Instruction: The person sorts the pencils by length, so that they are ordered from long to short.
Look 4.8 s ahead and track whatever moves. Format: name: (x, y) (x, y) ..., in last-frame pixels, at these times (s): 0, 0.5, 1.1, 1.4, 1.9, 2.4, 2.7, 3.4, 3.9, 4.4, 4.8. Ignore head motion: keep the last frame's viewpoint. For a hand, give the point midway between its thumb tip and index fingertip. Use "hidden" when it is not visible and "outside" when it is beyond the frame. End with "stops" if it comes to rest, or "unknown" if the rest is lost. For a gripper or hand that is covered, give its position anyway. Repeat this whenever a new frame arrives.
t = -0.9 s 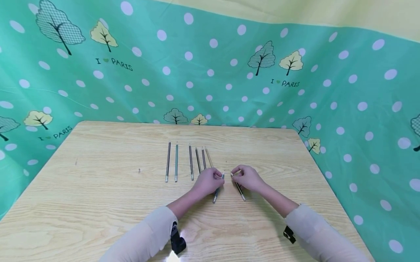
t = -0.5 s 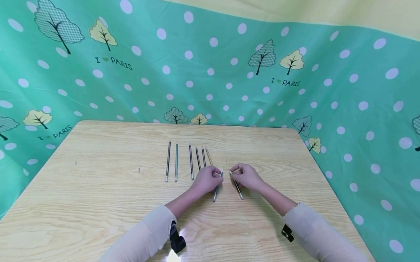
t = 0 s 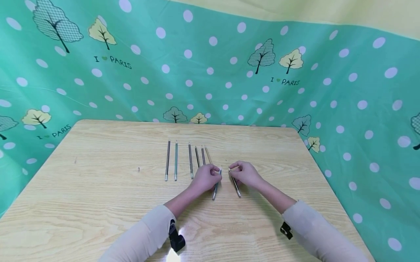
blue-green pencil: (217, 185) (216, 181) (213, 176) (212, 175) (212, 174) (214, 171) (217, 166) (218, 158) stops
black pencil: (234, 183) (230, 178) (223, 176) (221, 175) (219, 173) (223, 171) (226, 171) (226, 169) (228, 168) stops
left hand: (218, 176) (216, 172) (211, 167) (210, 166) (210, 164) (212, 162) (214, 157) (216, 148) (215, 150) stops
right hand: (227, 172) (224, 167) (219, 163) (217, 162) (216, 159) (219, 157) (223, 156) (224, 156) (225, 155) stops

